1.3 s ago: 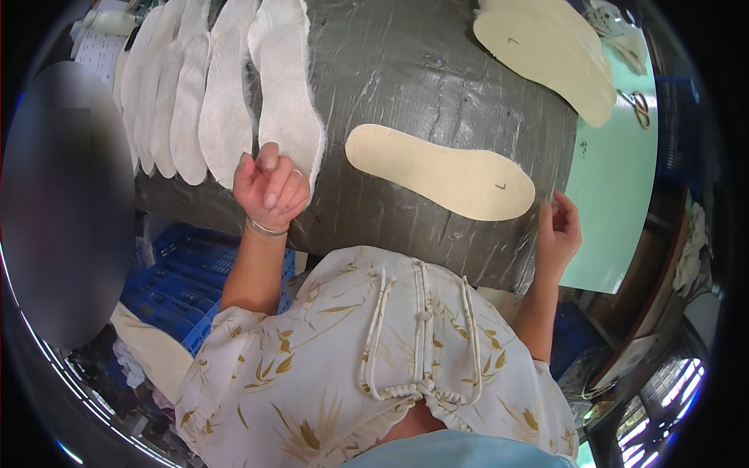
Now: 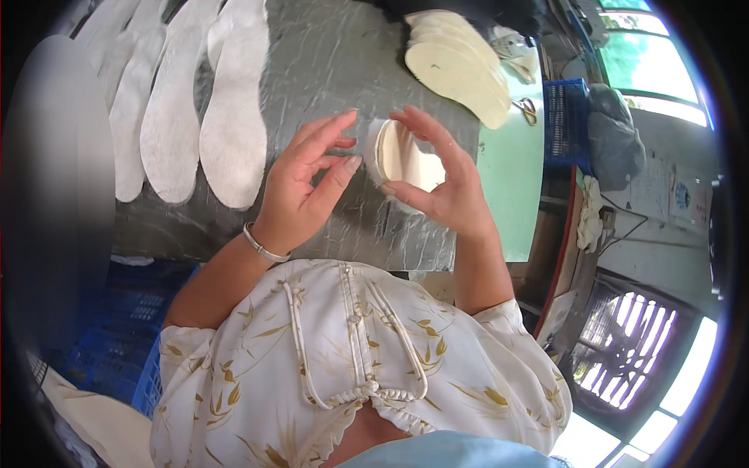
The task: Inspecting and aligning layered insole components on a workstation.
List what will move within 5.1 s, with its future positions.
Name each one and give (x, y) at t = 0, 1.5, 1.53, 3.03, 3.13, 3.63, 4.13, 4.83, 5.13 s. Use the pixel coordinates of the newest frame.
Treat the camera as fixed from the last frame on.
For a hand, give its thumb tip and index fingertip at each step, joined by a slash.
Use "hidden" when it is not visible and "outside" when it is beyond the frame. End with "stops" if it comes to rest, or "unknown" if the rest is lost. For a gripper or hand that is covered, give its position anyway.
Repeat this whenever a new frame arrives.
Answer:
beige insole with white fleece layer: (404, 161) (364, 129) (360, 129) (411, 137) (414, 141) (414, 161) (429, 143) (293, 164) (285, 164)
left hand: (347, 170)/(353, 123) (378, 68)/(367, 52) (365, 67)/(354, 53) (417, 131)/(423, 121) (418, 133)/(426, 125) (430, 156)/(443, 145) (477, 167)/(500, 155) (411, 177)/(419, 167) (408, 181)/(411, 163)
right hand: (388, 187)/(406, 111) (425, 205)/(444, 188) (423, 204)/(442, 189) (496, 205)/(517, 177) (499, 203)/(525, 179) (503, 205)/(514, 201) (512, 201)/(541, 184) (431, 188)/(439, 178) (424, 188)/(433, 178)

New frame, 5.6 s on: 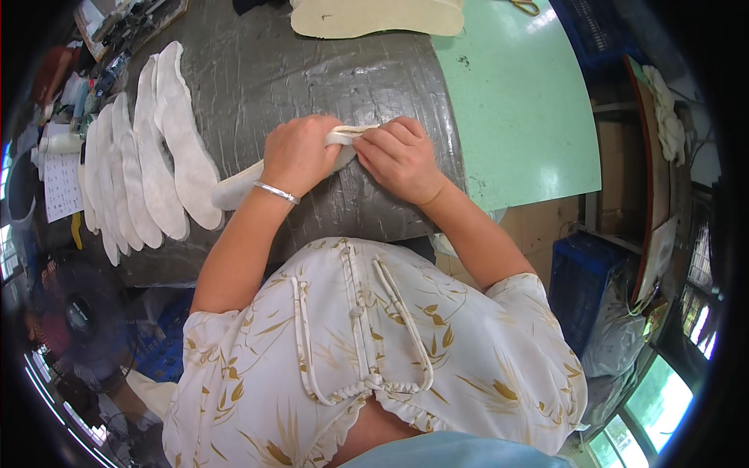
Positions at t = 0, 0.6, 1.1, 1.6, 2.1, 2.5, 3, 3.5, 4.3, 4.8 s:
beige insole with white fleece layer: (258, 175) (259, 178) (259, 179) (262, 181) (256, 181) (255, 182) (315, 133) (296, 124) (296, 99) (316, 110)
left hand: (337, 140)/(338, 131) (339, 140)/(337, 137) (342, 140)/(345, 129) (336, 148)/(353, 123) (338, 146)/(347, 134) (338, 151)/(346, 143) (308, 107)/(314, 92) (223, 78)/(248, 52) (230, 75)/(238, 55) (262, 100)/(260, 67)
right hand: (365, 151)/(363, 143) (373, 146)/(361, 130) (371, 151)/(362, 134) (367, 141)/(364, 132) (373, 143)/(372, 104) (373, 150)/(372, 142) (401, 109)/(382, 79) (370, 111)/(347, 76) (350, 127)/(345, 103) (355, 118)/(354, 108)

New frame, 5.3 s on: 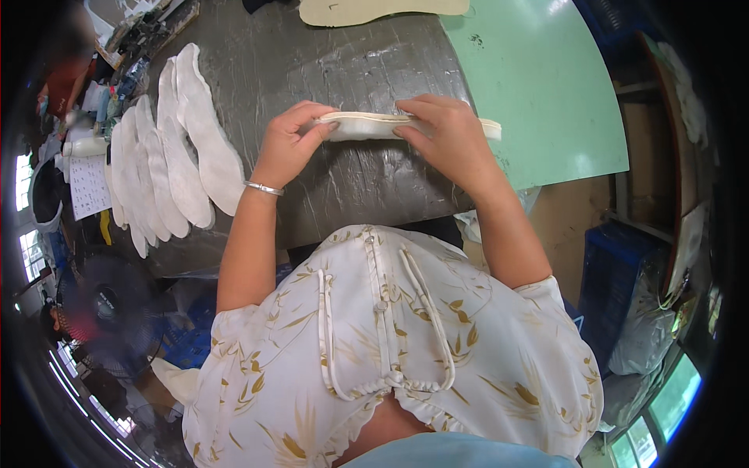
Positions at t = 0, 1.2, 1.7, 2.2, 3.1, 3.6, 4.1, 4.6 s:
beige insole with white fleece layer: (380, 125) (427, 125) (432, 123) (441, 128) (430, 127) (385, 127) (368, 139) (369, 130)
left hand: (332, 125)/(338, 115) (409, 128)/(416, 112) (416, 122)/(420, 111) (430, 126)/(431, 121) (403, 121)/(407, 114) (323, 127)/(320, 97) (315, 139)/(320, 121) (323, 142)/(323, 109)
right hand: (400, 128)/(399, 106) (443, 138)/(446, 117) (448, 126)/(448, 115) (457, 130)/(454, 121) (478, 128)/(472, 119) (487, 130)/(483, 124) (401, 143)/(400, 131) (444, 130)/(442, 123)

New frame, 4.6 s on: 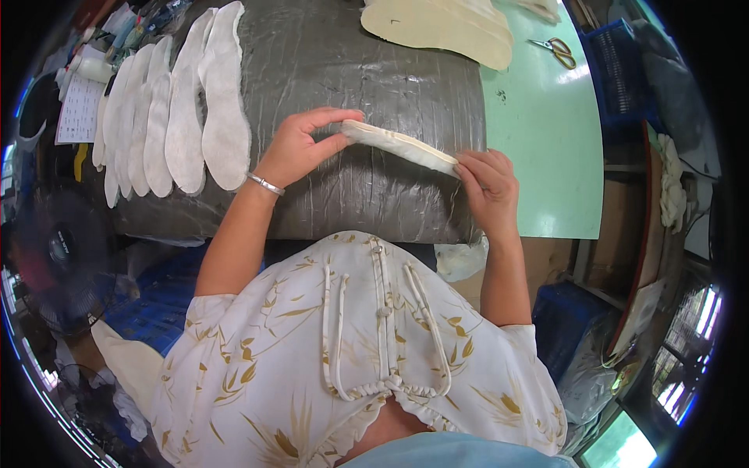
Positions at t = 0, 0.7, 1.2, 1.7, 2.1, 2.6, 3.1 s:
beige insole with white fleece layer: (400, 146) (419, 138) (413, 28) (430, 34) stops
white fleece insole: (225, 99) (225, 99) (225, 99) (225, 99) (228, 99) (303, 105) (385, 145)
left hand: (349, 143)/(359, 112) (354, 106)/(358, 106) (315, 138)/(313, 124) (231, 176)/(212, 165) (232, 179)/(223, 170) (250, 131)/(246, 118) (231, 165)/(227, 153)
right hand: (460, 167)/(460, 160) (424, 192)/(427, 153) (439, 40)/(434, 16) (392, 82)/(388, 68) (270, 161)/(274, 165) (379, 117)/(375, 115) (466, 131)/(456, 131)

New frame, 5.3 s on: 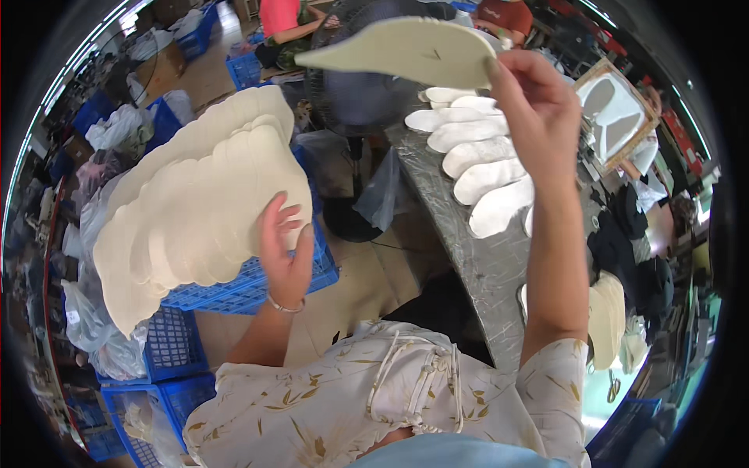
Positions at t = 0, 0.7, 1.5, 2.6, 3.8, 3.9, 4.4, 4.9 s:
beige insole marked L: (404, 53) (565, 294) (541, 343) (535, 340) (524, 345) stops
left hand: (309, 228)/(286, 197) (489, 246)/(495, 240) (520, 294)/(515, 295) (512, 294)/(508, 295) (496, 279)/(489, 281) (495, 277)/(489, 279) unknown
right hand: (493, 69)/(491, 70) (615, 352)/(621, 343) (567, 401)/(562, 405) (570, 396)/(565, 399) (545, 394)/(541, 394) (544, 393)/(541, 393) (542, 391)/(539, 391) (538, 390)/(537, 390)

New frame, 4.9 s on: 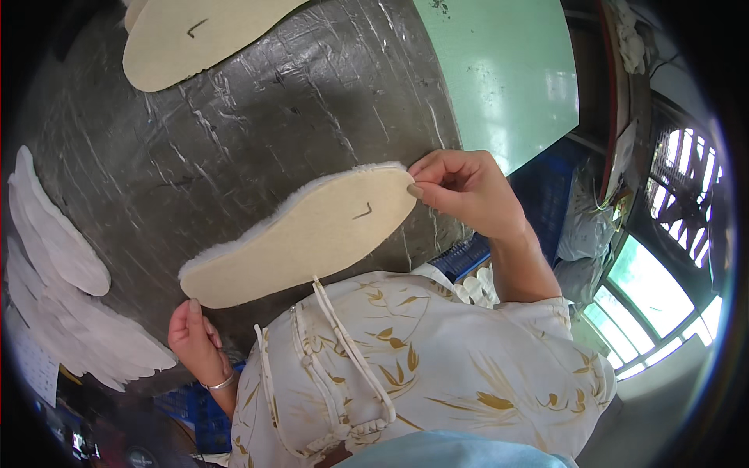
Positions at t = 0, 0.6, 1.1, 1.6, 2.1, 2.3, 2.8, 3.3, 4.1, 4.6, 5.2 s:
white fleece insole: (287, 206) (287, 206) (269, 221) (275, 240) (290, 229) (282, 210) (297, 217) (348, 341) (238, 383) (304, 272) (296, 237)
beige insole marked L: (301, 240) (297, 246) (292, 254) (295, 267) (276, 216) (273, 201) (300, 216) (381, 381) (222, 459) (276, 292) (294, 236)
left hand: (190, 300)/(194, 300) (202, 297)/(194, 298) (206, 301)/(187, 292) (200, 317)/(181, 306) (163, 269)/(159, 250) (154, 261)/(163, 245) (333, 293)/(312, 294) (301, 388)/(287, 396) (111, 463)/(83, 433) (258, 302)/(262, 281) (242, 273)/(246, 255)
right hand: (416, 191)/(416, 189) (423, 183)/(415, 157) (427, 190)/(420, 176) (435, 212)/(415, 182) (394, 139)/(370, 128) (389, 121)/(369, 121) (431, 159)/(383, 163) (450, 364)/(448, 362) (370, 433)/(337, 426) (318, 301)/(300, 269) (332, 238)/(330, 215)

